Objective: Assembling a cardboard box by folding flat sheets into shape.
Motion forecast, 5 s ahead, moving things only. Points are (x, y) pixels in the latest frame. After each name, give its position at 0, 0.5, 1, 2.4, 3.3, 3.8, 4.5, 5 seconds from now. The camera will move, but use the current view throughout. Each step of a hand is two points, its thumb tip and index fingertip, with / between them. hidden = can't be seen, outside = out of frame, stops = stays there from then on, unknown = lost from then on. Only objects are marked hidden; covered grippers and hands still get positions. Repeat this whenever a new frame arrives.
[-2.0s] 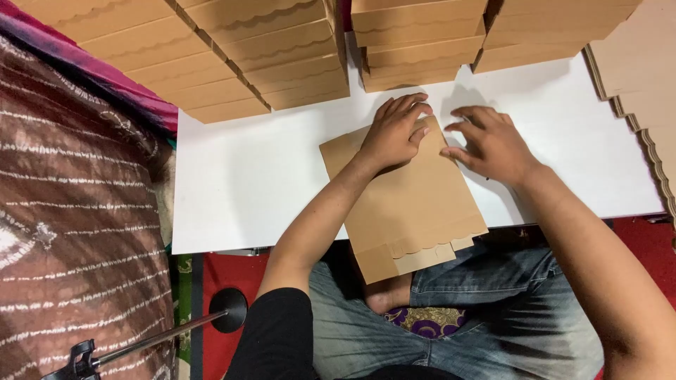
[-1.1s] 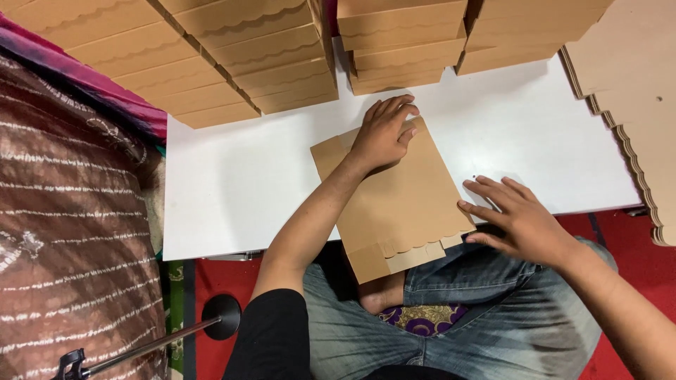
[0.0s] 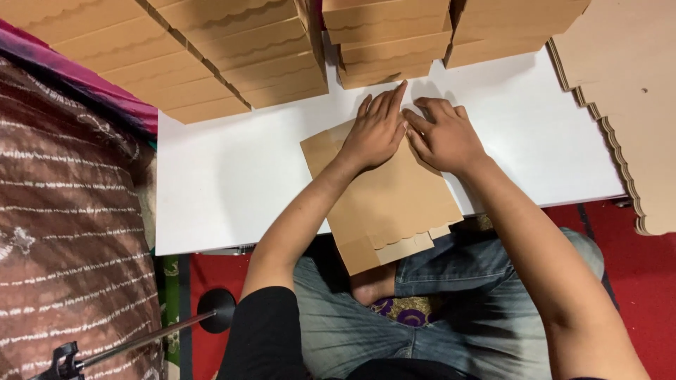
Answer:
flat brown cardboard box blank: (382, 190) (384, 189) (382, 186) (420, 185) stops
left hand: (401, 126)/(403, 85) (390, 132)/(385, 113) (342, 181)/(318, 163) (394, 190)/(372, 165) (375, 189)/(363, 172) (365, 149)/(358, 146) (358, 148)/(347, 136) (351, 149)/(348, 134)
right hand: (410, 133)/(405, 115) (404, 136)/(400, 130) (406, 139)/(395, 129) (380, 145)/(377, 131) (381, 143)/(373, 131) (381, 150)/(375, 145) (378, 155)/(374, 147) (380, 151)/(392, 150)

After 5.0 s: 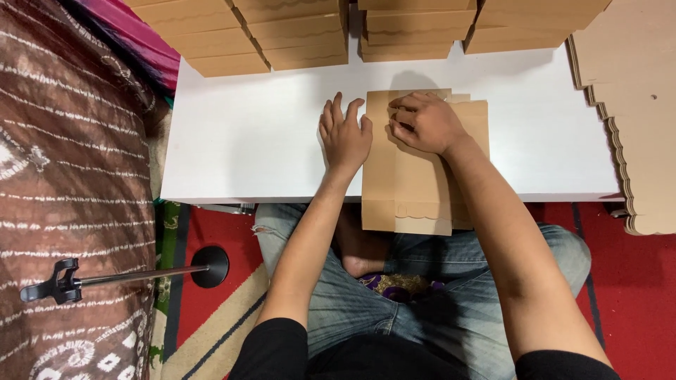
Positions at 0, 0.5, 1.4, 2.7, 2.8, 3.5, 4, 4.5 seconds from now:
left hand: (363, 120)/(361, 105) (363, 122)/(363, 104) (372, 129)/(367, 129) (375, 130)/(375, 103) (374, 133)/(374, 104) (375, 138)/(374, 107) (375, 128)/(376, 102) (381, 165)/(374, 139)
right hand: (391, 123)/(402, 125) (391, 123)/(403, 123) (390, 122)/(402, 123) (393, 121)/(402, 124) (393, 121)/(402, 123) (392, 120)/(386, 109) stops

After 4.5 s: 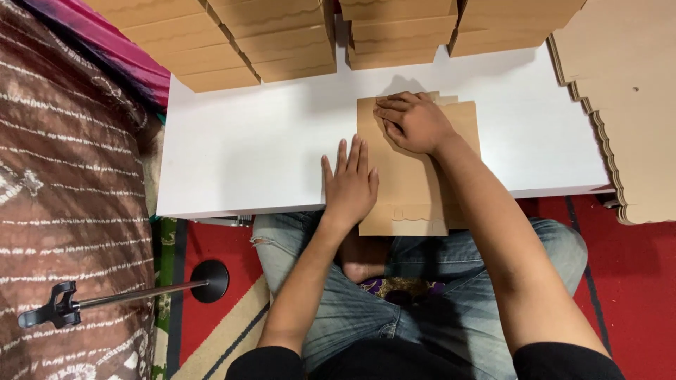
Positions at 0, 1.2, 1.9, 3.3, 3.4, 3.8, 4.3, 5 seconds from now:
left hand: (374, 170)/(365, 144) (378, 174)/(365, 151) (372, 132)/(367, 108) (372, 168)/(357, 145) (370, 155)/(356, 132) (365, 118)/(357, 97) (377, 117)/(358, 98) (379, 118)/(358, 98)

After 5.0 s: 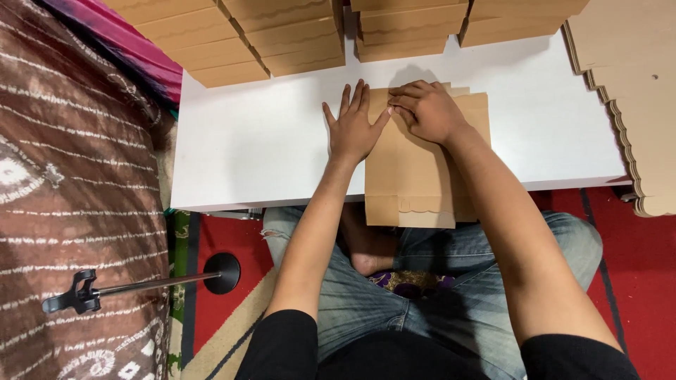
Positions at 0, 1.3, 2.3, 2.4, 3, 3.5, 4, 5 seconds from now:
flat brown cardboard box blank: (428, 155) (387, 147) (381, 137) stops
left hand: (390, 109)/(368, 89) (396, 91)/(387, 74) (425, 83)/(419, 83) (421, 82)/(418, 83) (422, 83)/(419, 80) (426, 89)/(420, 80) (431, 86)/(419, 84) (423, 86)/(418, 83)
right hand: (395, 109)/(391, 104) (434, 149)/(433, 128) (418, 146)/(421, 136) (418, 143)/(421, 132) (409, 135)/(417, 113) (411, 140)/(417, 119) (422, 187)/(424, 165) (403, 139)/(418, 115)

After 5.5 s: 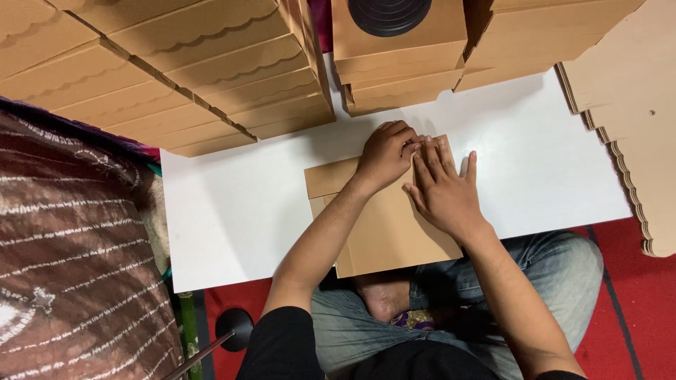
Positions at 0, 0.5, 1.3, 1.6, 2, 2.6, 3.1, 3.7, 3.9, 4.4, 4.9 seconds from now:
right hand: (404, 186)/(415, 158) (409, 168)/(412, 144) (419, 211)/(423, 185) (432, 245)/(433, 223) (441, 275)/(442, 255) (424, 244)/(430, 219) (414, 217)/(422, 187) (411, 185)/(415, 159) (413, 175)/(413, 149) (409, 168)/(413, 142) (414, 185)/(418, 161)

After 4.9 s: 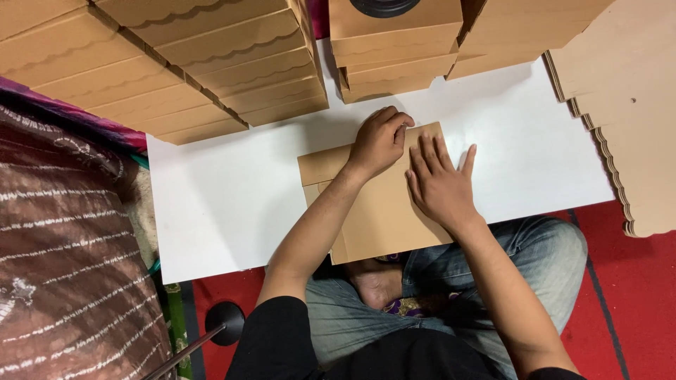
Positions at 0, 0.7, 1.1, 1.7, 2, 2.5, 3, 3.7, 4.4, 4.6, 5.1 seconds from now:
flat brown cardboard box blank: (379, 193) (380, 194) (380, 195) (379, 195) (380, 195) (381, 196) (381, 195) (380, 194) (375, 193) (374, 191) (367, 184)
left hand: (402, 127)/(411, 125) (403, 127)/(410, 127) (403, 130)/(409, 129) (403, 131)/(409, 129) (404, 131)/(409, 129) (404, 131)/(409, 129) (405, 131)/(410, 129) (408, 135)/(412, 132) (411, 140)/(405, 128) (408, 136)/(400, 125) (392, 122)/(392, 121)
right hand: (408, 171)/(411, 148) (425, 249)/(428, 219) (433, 261)/(430, 236) (437, 249)/(430, 231) (438, 239)/(428, 225) (439, 247)/(437, 247) (438, 241)/(431, 226) (438, 243)/(424, 209) (446, 243)/(420, 204) (437, 231)/(419, 199) (406, 205)/(407, 180)

